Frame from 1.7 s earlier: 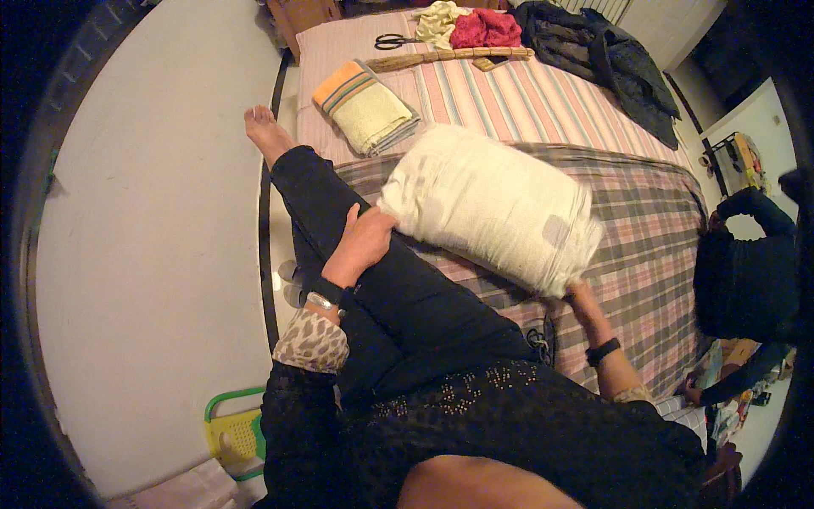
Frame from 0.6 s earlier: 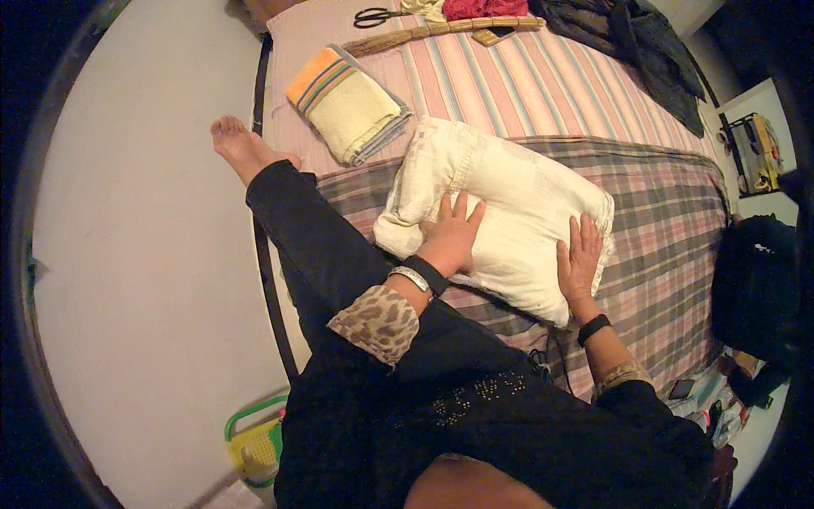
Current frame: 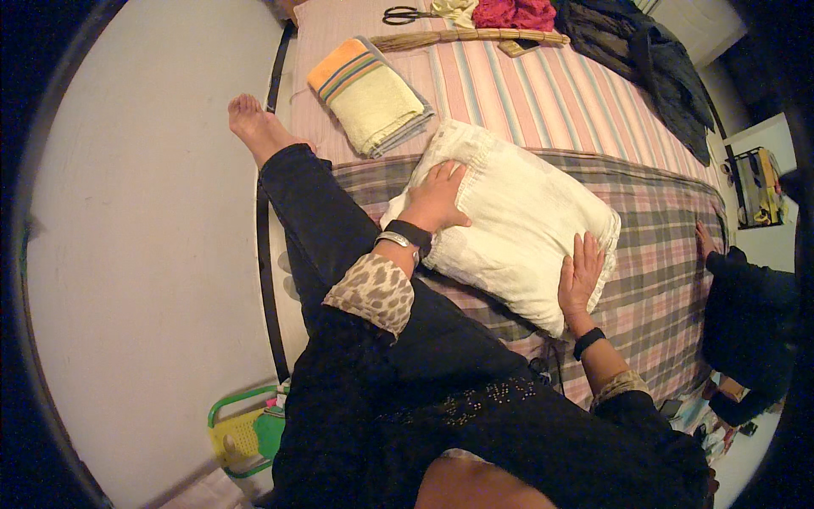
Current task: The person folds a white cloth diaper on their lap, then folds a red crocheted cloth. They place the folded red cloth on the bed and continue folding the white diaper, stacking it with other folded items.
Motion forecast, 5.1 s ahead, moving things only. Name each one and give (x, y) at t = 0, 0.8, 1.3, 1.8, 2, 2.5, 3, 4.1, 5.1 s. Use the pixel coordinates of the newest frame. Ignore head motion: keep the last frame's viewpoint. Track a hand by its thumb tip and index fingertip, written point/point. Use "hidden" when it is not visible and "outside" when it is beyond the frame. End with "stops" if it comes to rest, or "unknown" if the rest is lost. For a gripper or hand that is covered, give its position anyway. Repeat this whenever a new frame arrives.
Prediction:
white folded cloth diaper: (509, 227) (506, 222) (508, 221) (496, 213) (501, 216) (508, 224) (490, 200) (509, 227) (460, 145)
red crocheted cloth: (515, 13) (515, 13) (515, 13) (515, 13) (515, 13) (515, 13) (515, 7) (471, 74) (370, 339)
left hand: (464, 225)/(462, 167) (442, 200)/(432, 197) (447, 211)/(448, 207) (401, 192)/(388, 157) (438, 238)/(446, 173) (450, 241)/(472, 183) (473, 202)/(487, 183) (466, 218)/(476, 177) (326, 460)/(327, 433)
right hand: (568, 258)/(577, 236) (573, 255)/(581, 233) (574, 249)/(581, 228) (546, 253)/(559, 230) (551, 253)/(560, 231) (559, 79)/(556, 78) (483, 30)/(496, 24) (538, 149)/(538, 148) (471, 213)/(442, 221)

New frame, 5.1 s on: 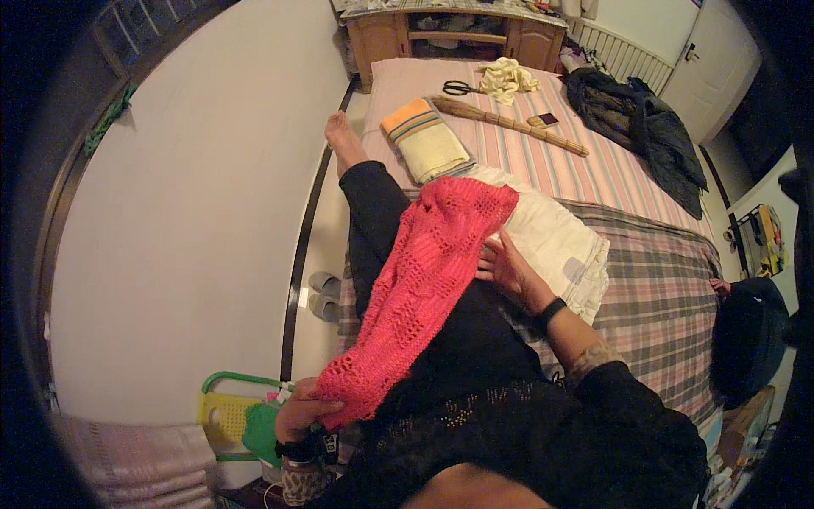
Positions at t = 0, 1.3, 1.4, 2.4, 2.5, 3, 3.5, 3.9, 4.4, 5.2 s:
red crocheted cloth: (420, 282) (400, 296) (399, 296) (462, 286) (463, 285) (466, 297) (438, 308) (438, 304) (438, 302) (426, 311)
left hand: (341, 406)/(348, 384) (247, 324)/(251, 309) (245, 315)/(248, 301) (332, 365)/(328, 346) (330, 367)/(328, 349) (335, 378)/(333, 361) (327, 377)/(326, 370) (338, 392)/(333, 369) (298, 365)/(301, 357) (322, 374)/(323, 367)
right hand: (498, 228)/(474, 239) (532, 238)/(521, 223) (529, 239)/(519, 221) (595, 262)/(590, 250) (596, 268)/(595, 249) (619, 263)/(614, 255) (644, 231)/(644, 216) (637, 241)/(629, 233) (645, 240)/(633, 239) (588, 249)/(585, 238)

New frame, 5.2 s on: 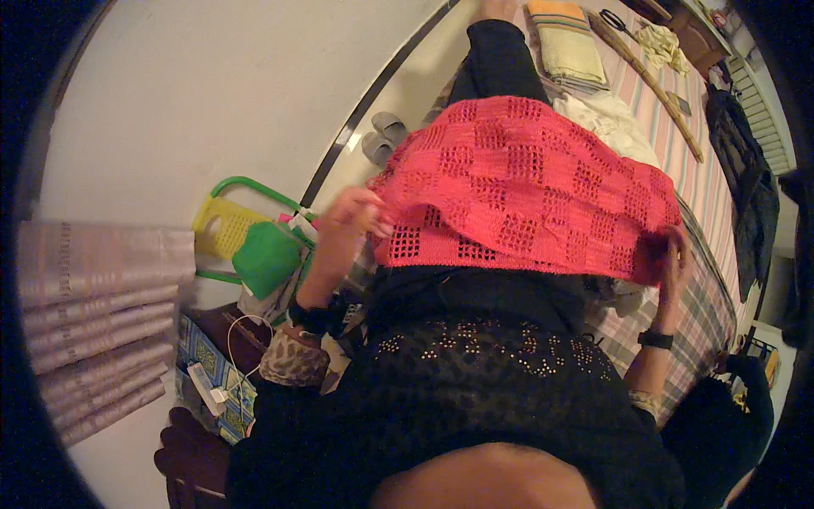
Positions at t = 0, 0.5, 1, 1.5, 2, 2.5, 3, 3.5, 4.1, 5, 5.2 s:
red crocheted cloth: (521, 193) (536, 199) (552, 204) (563, 202) (608, 213) (628, 217) (567, 130) (566, 39) (547, 182) (520, 180) (509, 146)
left hand: (370, 210)/(374, 203) (407, 272)/(408, 244) (396, 257)/(397, 242) (392, 252)/(394, 238) (428, 204)/(430, 196) (361, 179)/(364, 172) (229, 79)/(241, 56) (224, 24)/(236, 9) (386, 209)/(389, 199) (379, 199)/(382, 175) (385, 172)/(421, 177)
right hand: (671, 240)/(673, 228) (691, 269)/(691, 262) (661, 292)/(677, 276) (673, 283)/(674, 281) (724, 287)/(723, 278) (766, 310)/(771, 293) (786, 246)/(789, 231) (789, 197)/(789, 180) (692, 296)/(695, 293) (674, 146)/(669, 130) (466, 190)/(450, 164)

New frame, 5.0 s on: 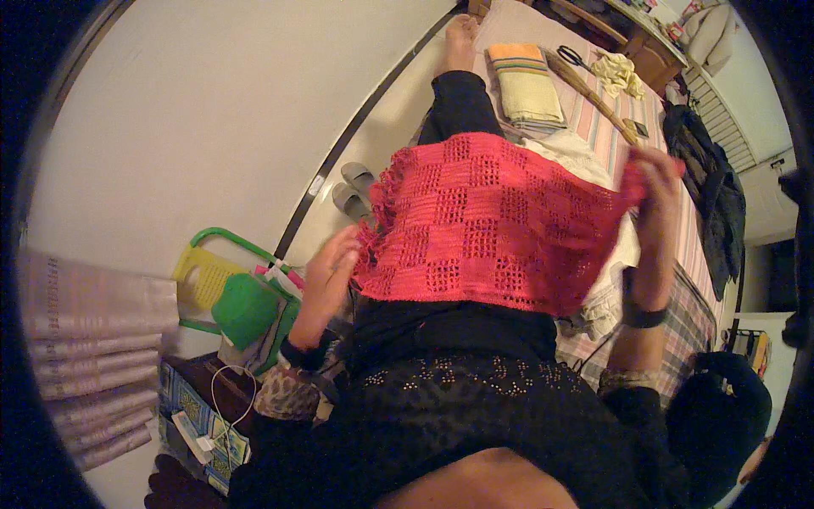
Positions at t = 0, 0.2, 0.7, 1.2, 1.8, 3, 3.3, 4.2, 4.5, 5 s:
red crocheted cloth: (490, 229) (478, 196) (464, 224) (464, 225) (441, 212) (424, 106) (488, 111) (484, 238) (479, 243) (477, 243)
left hand: (351, 254)/(353, 230) (356, 227)/(392, 230) (399, 263)/(396, 231) (388, 276)/(378, 239) (495, 260)/(486, 209) (224, 117)/(228, 61) (317, 1)/outside (401, 333)/(415, 320) (379, 318)/(399, 303) (425, 195)/(413, 169)
right hand: (639, 176)/(634, 161) (437, 244)/(421, 220) (568, 252)/(564, 246) (564, 256)/(553, 254) (515, 237)/(505, 221) (694, 131)/(683, 100) (694, 92)/(681, 65) (556, 336)/(550, 331) (561, 337)/(552, 326) (535, 180)/(534, 167)

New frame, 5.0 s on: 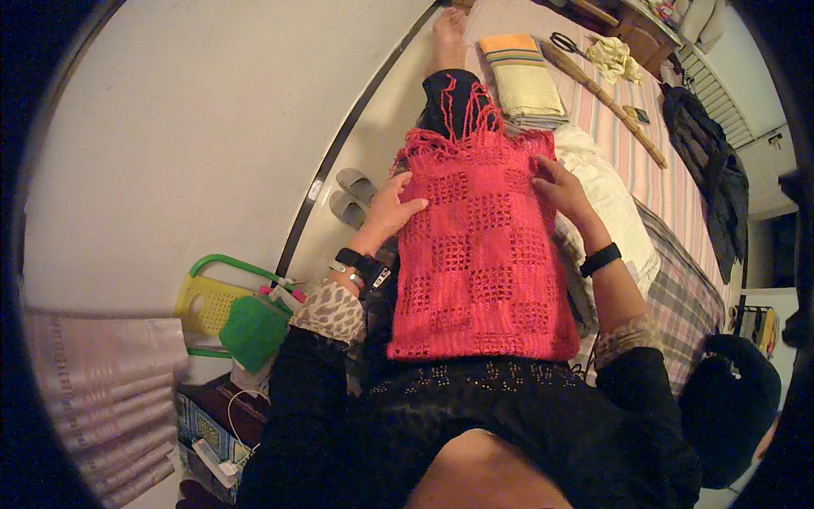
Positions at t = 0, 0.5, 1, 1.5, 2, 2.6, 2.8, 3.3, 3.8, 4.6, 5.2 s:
red crocheted cloth: (481, 248) (479, 249) (479, 233) (480, 232) (486, 236) (490, 243) (483, 242) (482, 238) (482, 236) (484, 260) (475, 225)
left hand: (423, 202)/(409, 175) (413, 205)/(404, 193) (389, 160)/(384, 151) (408, 259)/(403, 234) (408, 329)/(401, 298) (398, 342)/(396, 299) (390, 345)/(390, 308) (421, 341)/(431, 314) (412, 331)/(421, 312) (362, 292)/(367, 274) (400, 259)/(385, 229)
right hand: (537, 178)/(534, 164) (552, 186)/(549, 179) (560, 137)/(556, 133) (576, 220)/(571, 214) (578, 310)/(569, 302) (601, 307)/(594, 295) (583, 317)/(576, 306) (542, 339)/(541, 308) (568, 321)/(561, 302) (609, 280)/(603, 270) (562, 233)/(554, 217)

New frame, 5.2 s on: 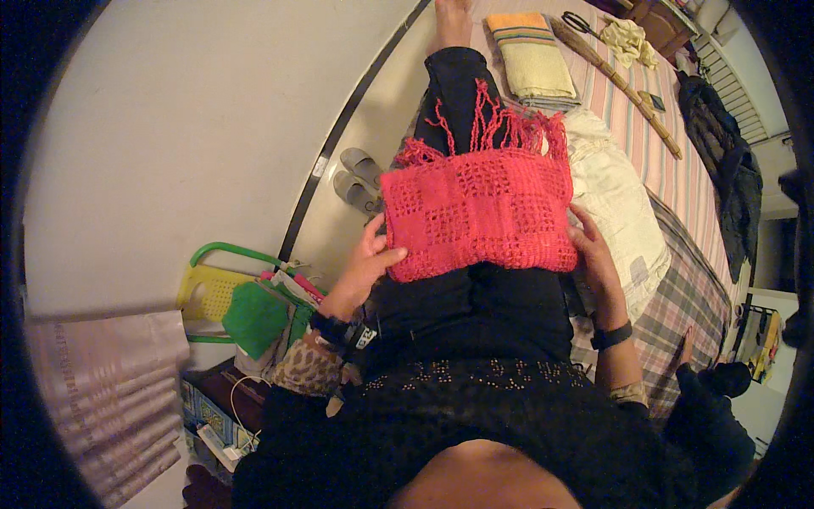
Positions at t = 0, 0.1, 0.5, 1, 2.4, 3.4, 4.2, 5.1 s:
red crocheted cloth: (480, 213) (477, 211) (482, 207) (477, 212) (456, 239) (473, 231) stops
left hand: (401, 247)/(387, 214) (395, 251)/(378, 219) (458, 230)/(451, 186) (440, 237)/(424, 186) (334, 185)/(356, 174) (391, 210)/(392, 201) (405, 189)/(415, 183) (392, 190)/(399, 187)
right hand: (571, 224)/(564, 206) (568, 231)/(565, 210) (529, 214)/(534, 179) (546, 222)/(546, 192) (632, 173)/(601, 161) (556, 202)/(554, 200) (556, 184)/(539, 183) (552, 178)/(549, 182)

